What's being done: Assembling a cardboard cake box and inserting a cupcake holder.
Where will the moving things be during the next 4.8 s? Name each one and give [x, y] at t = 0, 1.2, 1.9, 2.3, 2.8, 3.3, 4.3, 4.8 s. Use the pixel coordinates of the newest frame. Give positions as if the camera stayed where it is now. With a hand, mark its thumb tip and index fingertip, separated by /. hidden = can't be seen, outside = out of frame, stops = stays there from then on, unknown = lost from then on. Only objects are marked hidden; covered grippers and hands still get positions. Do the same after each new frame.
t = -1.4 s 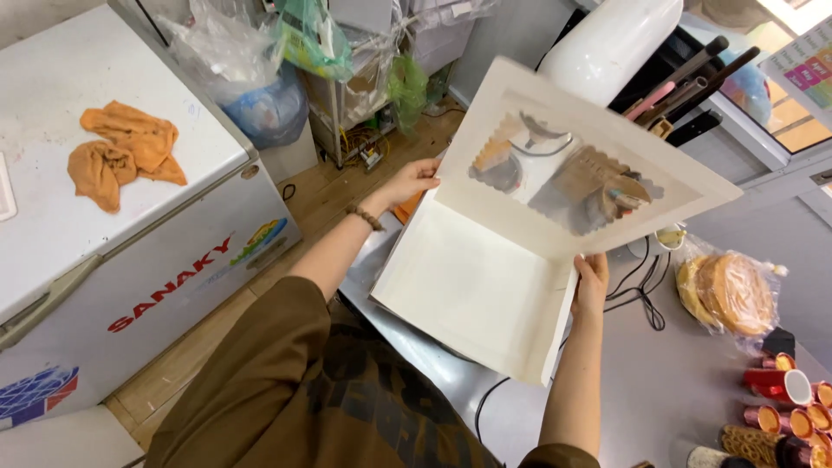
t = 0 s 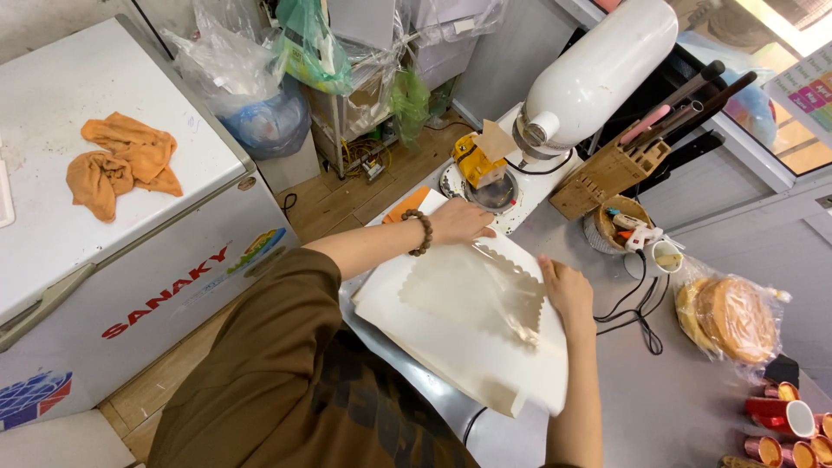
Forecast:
white cardboard cake box with window lid: [468, 306] [459, 313] [465, 309] [471, 311] [478, 316] [481, 312] [480, 296] [466, 288]
left hand: [495, 238]/[479, 225] [456, 210]/[434, 216] [370, 307]/[388, 293] [394, 304]/[413, 276] [409, 294]/[429, 260] [419, 286]/[431, 262] [479, 321]/[487, 314] [481, 315]/[489, 300]
right hand: [539, 260]/[544, 267] [558, 272]/[564, 273] [506, 426]/[521, 393] [545, 415]/[560, 387] [568, 394]/[598, 372] [589, 384]/[603, 382] [489, 342]/[514, 306] [485, 320]/[500, 301]

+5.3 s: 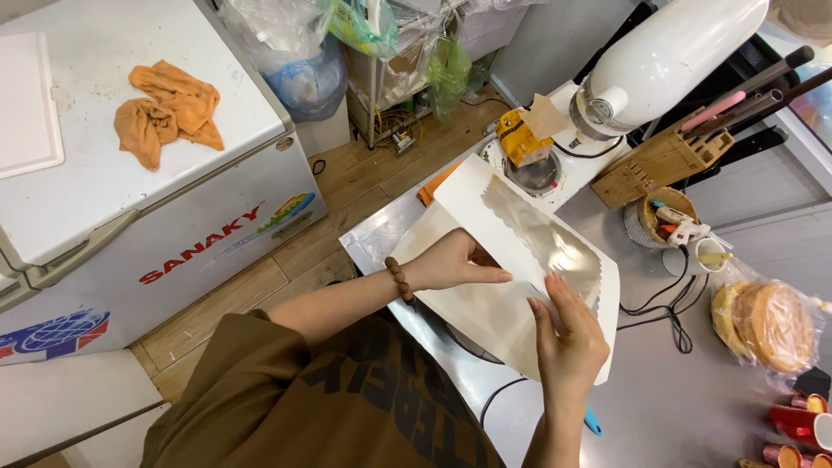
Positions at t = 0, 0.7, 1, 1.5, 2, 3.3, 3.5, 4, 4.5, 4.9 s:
left hand: [505, 280]/[514, 265] [466, 234]/[488, 212] [459, 234]/[469, 220] [482, 270]/[496, 252] [455, 270]/[472, 259] [412, 255]/[430, 227] [408, 247]/[433, 230] [414, 274]/[429, 244] [414, 270]/[426, 254] [414, 275]/[427, 255]
right hand: [534, 298]/[550, 279] [545, 303]/[560, 285] [537, 302]/[550, 288] [517, 308]/[530, 290] [526, 349]/[529, 317] [514, 377]/[564, 334] [525, 364]/[567, 333] [527, 363]/[560, 337] [534, 368]/[573, 344] [521, 370]/[564, 345]

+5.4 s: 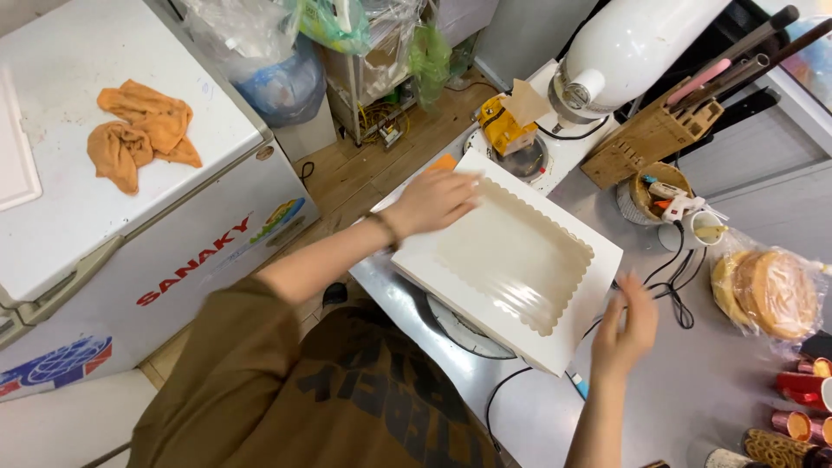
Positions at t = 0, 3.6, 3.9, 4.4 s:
white cardboard cake box with window lid: [510, 260] [422, 323] [426, 290] [455, 294]
white cupcake holder insert with holes: hidden [649, 267] [602, 278] [594, 277]
left hand: [474, 207]/[473, 194] [543, 236]/[561, 225] [565, 225]/[566, 221] [547, 111]/[557, 107]
right hand: [613, 294]/[619, 279] [652, 422]/[638, 408] [625, 399]/[616, 380] [635, 389]/[642, 371]

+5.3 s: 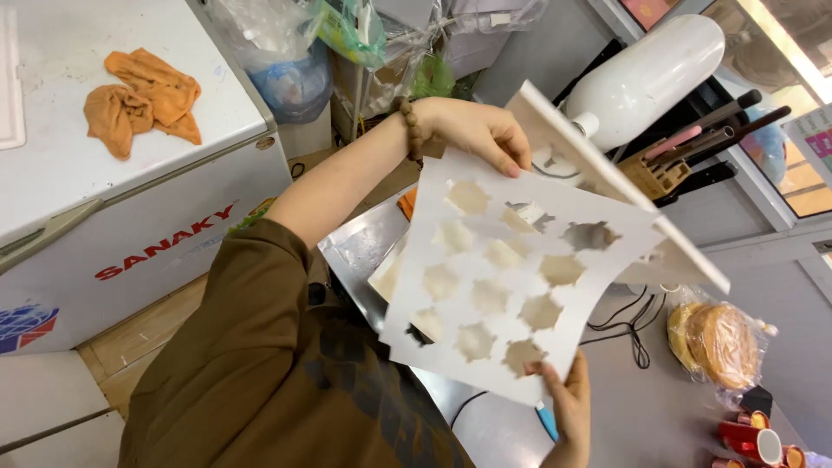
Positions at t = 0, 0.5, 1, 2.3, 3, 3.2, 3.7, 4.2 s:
white cupcake holder insert with holes: [510, 276] [498, 278] [495, 272] [509, 296] [502, 251] [478, 252] [385, 220] [301, 222]
left hand: [512, 178]/[523, 180] [588, 242]/[624, 189] [592, 241]/[628, 190] [552, 236]/[536, 199] [612, 233]/[644, 176] [580, 228]/[588, 200] [444, 213]/[453, 139] [320, 188]/[320, 160]
right hand: [549, 367]/[557, 344] [622, 239]/[617, 233] [612, 225]/[623, 211] [633, 275]/[652, 266] [633, 228]/[621, 217] [594, 222]/[588, 219] [504, 198]/[518, 186] [407, 185]/[414, 179]

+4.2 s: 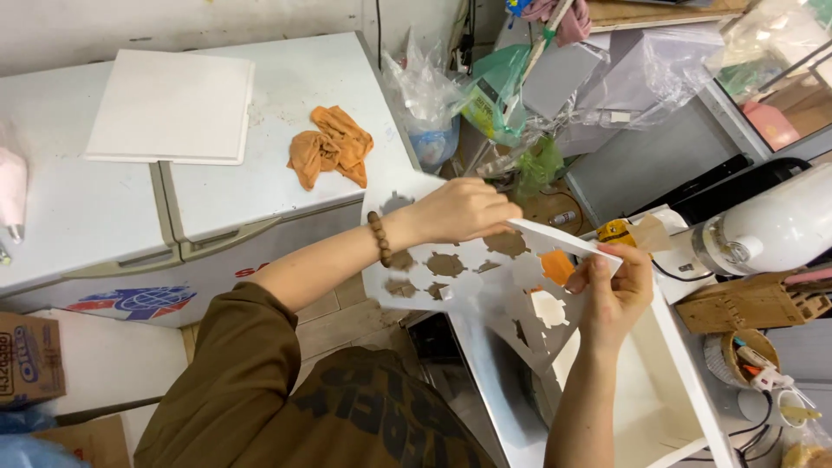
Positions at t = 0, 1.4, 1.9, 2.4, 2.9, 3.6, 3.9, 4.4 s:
white cupcake holder insert with holes: [484, 266] [531, 313] [430, 246] [438, 271] [449, 281] [479, 295] [486, 284] [431, 268]
left hand: [511, 241]/[515, 216] [472, 247]/[487, 238] [508, 183]/[518, 173] [522, 247]/[539, 206] [515, 244]/[526, 203] [490, 238]/[498, 222] [474, 212]/[477, 202] [490, 213]/[505, 192]
right hand: [602, 256]/[606, 252] [690, 308]/[682, 310] [584, 281]/[600, 255] [544, 243]/[543, 235] [572, 246]/[567, 238] [605, 261]/[592, 255] [623, 271]/[613, 263] [520, 247]/[545, 209]

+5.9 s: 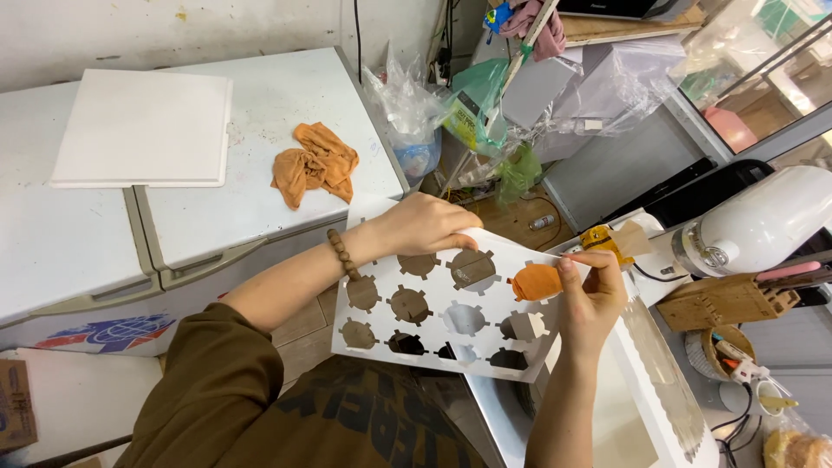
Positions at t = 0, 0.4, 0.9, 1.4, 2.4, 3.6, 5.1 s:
white cardboard cake box with window lid: [627, 383] [627, 383] [627, 383] [627, 383] [627, 383] [677, 347] [651, 329]
white cupcake holder insert with holes: [445, 296] [454, 306] [462, 323] [491, 314] [483, 325] [630, 388] [613, 343]
left hand: [476, 254]/[477, 233] [455, 254]/[456, 242] [447, 262]/[450, 247] [427, 262]/[449, 214] [446, 250]/[446, 235] [574, 292]/[573, 272] [638, 467]/[652, 455]
right hand: [561, 258]/[566, 260] [576, 265]/[583, 265] [600, 269]/[604, 270] [637, 290]/[633, 300] [619, 341]/[615, 340] [759, 402]/[755, 403] [700, 368]/[698, 371]

